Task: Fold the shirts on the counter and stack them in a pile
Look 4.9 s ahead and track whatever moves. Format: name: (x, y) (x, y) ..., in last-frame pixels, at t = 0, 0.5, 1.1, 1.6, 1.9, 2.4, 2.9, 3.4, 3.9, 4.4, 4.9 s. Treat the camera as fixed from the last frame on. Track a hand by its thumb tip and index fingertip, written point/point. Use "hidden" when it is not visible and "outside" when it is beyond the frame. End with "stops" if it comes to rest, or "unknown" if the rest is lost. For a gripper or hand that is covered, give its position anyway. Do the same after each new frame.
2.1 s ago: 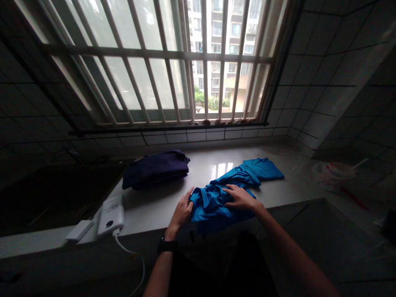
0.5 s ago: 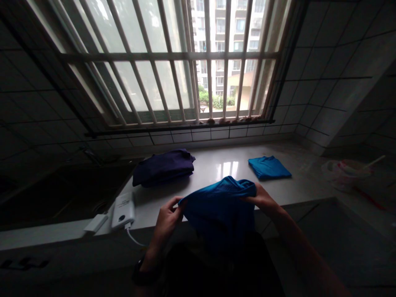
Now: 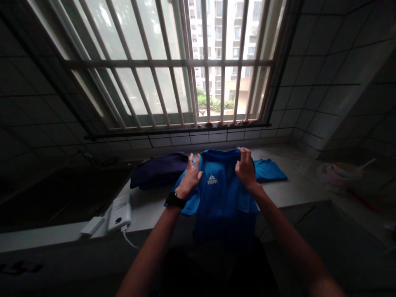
blue printed T-shirt: (222, 196) (218, 204) (221, 204) (221, 203) (221, 203) (214, 203) (212, 205) (221, 200) (220, 202) (220, 207) (218, 203)
left hand: (202, 170)/(201, 157) (193, 196)/(190, 193) unknown
right hand: (237, 162)/(235, 149) (249, 192)/(241, 180) (272, 179)/(265, 166) (263, 182)/(262, 176) (273, 184)/(275, 187) (225, 193)/(221, 186) (225, 193)/(225, 184) unknown

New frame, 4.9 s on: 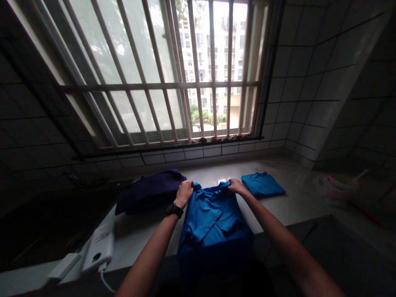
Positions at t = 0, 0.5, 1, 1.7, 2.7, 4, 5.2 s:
blue printed T-shirt: (214, 226) (212, 230) (214, 222) (214, 222) (211, 216) (214, 211) (208, 210)
left hand: (191, 187)/(194, 187) (181, 222)/(183, 219) (193, 208)/(197, 208) (179, 238)/(190, 227) (198, 229)/(197, 221) (180, 254)/(192, 234) (194, 213)/(191, 202)
right hand: (227, 186)/(226, 186) (241, 219)/(234, 214) (235, 203)/(226, 195) (251, 230)/(239, 219) (228, 225)/(226, 213) (233, 252)/(219, 234) (224, 195)/(225, 181)

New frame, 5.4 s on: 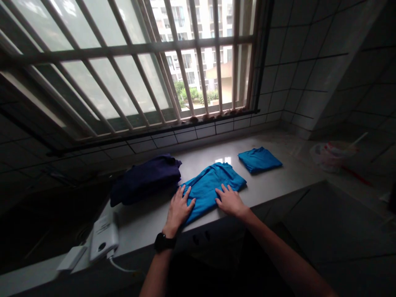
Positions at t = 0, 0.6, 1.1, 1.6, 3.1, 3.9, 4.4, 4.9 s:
blue printed T-shirt: (208, 188) (205, 198) (208, 188) (208, 186) (144, 171) stops
blue printed T-shirt: (260, 159) (260, 159) (260, 159) (260, 159) (260, 159) (260, 159) (260, 159) (218, 189)
left hand: (193, 198)/(190, 187) (182, 231)/(195, 217) (196, 185)/(189, 178) (197, 181)/(194, 172) (155, 174)/(155, 173) (191, 211)/(189, 207) (193, 213)/(193, 208) (193, 211)/(195, 205)
right hand: (216, 197)/(214, 186) (226, 225)/(211, 214) (225, 187)/(223, 177) (224, 195)/(222, 187) (223, 198)/(220, 190) (222, 202)/(219, 192) (245, 166)/(245, 160) (228, 174)/(226, 173)

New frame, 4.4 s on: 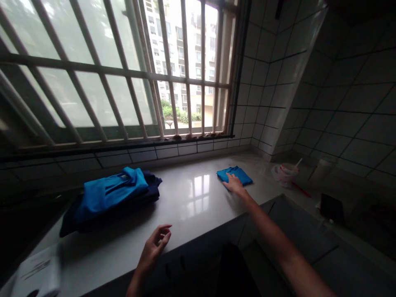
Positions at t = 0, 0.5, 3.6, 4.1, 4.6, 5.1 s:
blue printed T-shirt: (235, 176) (198, 206) (213, 206) (216, 215) (196, 219) (198, 220)
left hand: (171, 233)/(171, 229) (171, 231)/(173, 225) (202, 239)/(196, 210) (187, 222)/(190, 226) (153, 213)/(158, 213) (187, 231)/(189, 219)
right hand: (224, 183)/(223, 178) (209, 190)/(206, 189) unknown

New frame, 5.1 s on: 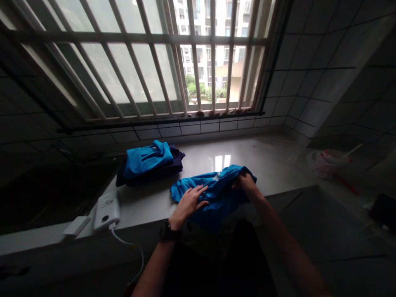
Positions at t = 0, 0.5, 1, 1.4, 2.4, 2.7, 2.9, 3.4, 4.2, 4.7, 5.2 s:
left hand: (204, 200)/(206, 191) (186, 187)/(189, 187) (171, 152)/(171, 153) (200, 188)/(198, 179) (194, 184)/(191, 175) (193, 184)/(191, 175) (193, 184)/(191, 175) (197, 182)/(196, 174) (202, 183)/(199, 175) (202, 182)/(200, 174) (169, 187)/(167, 190)
right hand: (232, 173)/(233, 178) (248, 165)/(248, 168) (238, 158)/(235, 157) (227, 178)/(230, 167) (262, 169)/(260, 167) (269, 163)/(272, 156) (243, 171)/(241, 166) (230, 178)/(228, 171) (246, 152)/(243, 150) (224, 178)/(226, 170) (229, 180)/(232, 171)

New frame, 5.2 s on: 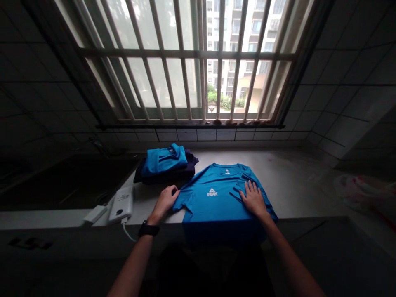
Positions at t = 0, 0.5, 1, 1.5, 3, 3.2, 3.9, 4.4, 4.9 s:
blue printed T-shirt: (224, 202) (233, 203) (230, 203) (227, 204) (222, 203) (222, 202) (227, 199) (223, 193) (227, 191)
left hand: (180, 190)/(178, 192) (222, 189)/(223, 184) (207, 190)/(204, 194) (213, 203)/(216, 193) (188, 217)/(196, 209) (189, 211)/(198, 205) (182, 209)/(192, 205) (204, 207)/(203, 197) (206, 205)/(205, 195)
right hand: (240, 191)/(245, 182) (242, 193)/(245, 182) (238, 192)/(244, 182) (235, 201)/(241, 190) (257, 212)/(251, 213) (255, 207)/(247, 204) (272, 214)/(262, 202) (254, 193)/(251, 186) (237, 202)/(239, 191)

